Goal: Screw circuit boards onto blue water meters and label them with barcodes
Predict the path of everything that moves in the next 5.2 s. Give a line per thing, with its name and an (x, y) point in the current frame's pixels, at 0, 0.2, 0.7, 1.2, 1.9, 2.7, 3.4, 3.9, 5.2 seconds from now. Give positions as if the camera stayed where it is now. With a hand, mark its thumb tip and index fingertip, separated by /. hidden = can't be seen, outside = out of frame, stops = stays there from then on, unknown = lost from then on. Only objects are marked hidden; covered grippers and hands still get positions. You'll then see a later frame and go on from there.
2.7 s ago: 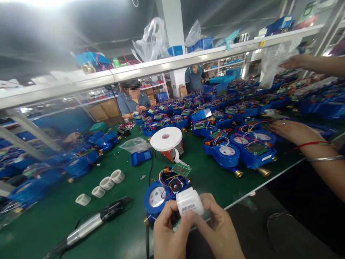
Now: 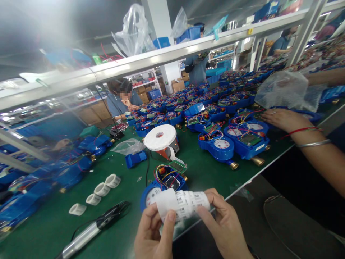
roll of barcode labels: (181, 204) (181, 205) (182, 204) (184, 206) (183, 202) (182, 202) (185, 203) (176, 207) (174, 209)
left hand: (175, 209)/(163, 204) (175, 209)/(162, 206) (178, 209)/(165, 205) (180, 209)/(167, 204) (180, 207)/(165, 202) (177, 204)/(163, 199) (189, 213)/(168, 192) (180, 205)/(161, 190) (179, 205)/(163, 190)
right hand: (197, 204)/(199, 215) (198, 204)/(199, 214) (193, 208)/(192, 210) (197, 200)/(203, 218) (195, 206)/(195, 214) (200, 199)/(201, 214) (191, 204)/(200, 211) (190, 214)/(195, 198) (192, 210)/(194, 187)

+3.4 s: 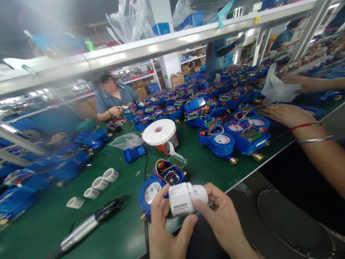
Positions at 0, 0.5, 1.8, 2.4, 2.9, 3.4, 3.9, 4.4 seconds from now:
roll of barcode labels: (186, 199) (176, 202) (174, 203) (176, 200) (173, 202) (173, 198) (107, 164) (121, 162)
left hand: (189, 207)/(167, 187) (180, 200)/(160, 184) (179, 199)/(162, 184) (180, 202)/(163, 184) (180, 200)/(163, 185) (176, 203)/(162, 186) (110, 169)/(107, 149) (126, 163)/(125, 156)
right hand: (191, 199)/(200, 206) (190, 208)/(195, 192) (192, 205)/(194, 182) (192, 207)/(193, 184) (191, 201)/(188, 198) (188, 198)/(192, 208) (183, 167)/(181, 166) (182, 164)/(181, 163)

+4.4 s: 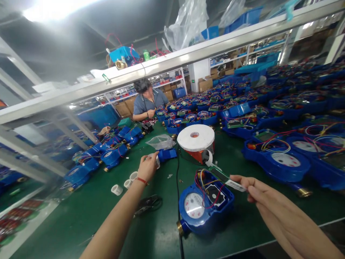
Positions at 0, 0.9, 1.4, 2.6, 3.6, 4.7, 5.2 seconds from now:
blue water meter: (205, 202) (205, 202) (205, 202) (205, 202) (215, 215) (197, 223) (197, 224)
green circuit board with wires: (219, 173) (219, 173) (219, 173) (196, 170) (241, 182) (228, 193) (231, 196)
small white barcode sticker: (236, 186) (245, 197) (201, 166) (180, 164) (193, 223) (193, 220) (195, 220)
left hand: (160, 163)/(159, 156) (234, 187)/(234, 193) (214, 192)/(204, 179) (201, 181)/(178, 168) (244, 249)/(196, 238) (186, 221)/(188, 221) (186, 219)/(187, 220)
right hand: (251, 186)/(237, 182) (267, 195)/(252, 202) (274, 191)/(255, 176) (215, 150)/(207, 152) (226, 188)/(223, 192) (207, 197)/(199, 194) (207, 198)/(200, 195)

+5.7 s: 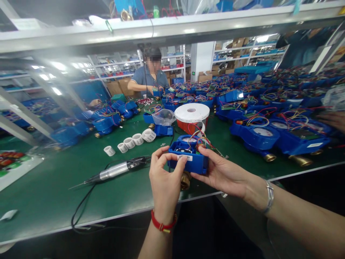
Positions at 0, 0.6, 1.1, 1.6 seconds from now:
blue water meter: (188, 157) (209, 170) (210, 168) (184, 163)
green circuit board with wires: (217, 150) (225, 154) (208, 139) (171, 127)
left hand: (183, 156)/(180, 161) (177, 152)/(169, 146) (212, 138)/(205, 140) (174, 123)/(165, 125)
right hand: (197, 149)/(193, 147) (219, 159)/(218, 164) (200, 146)/(197, 146) (171, 138)/(169, 139)

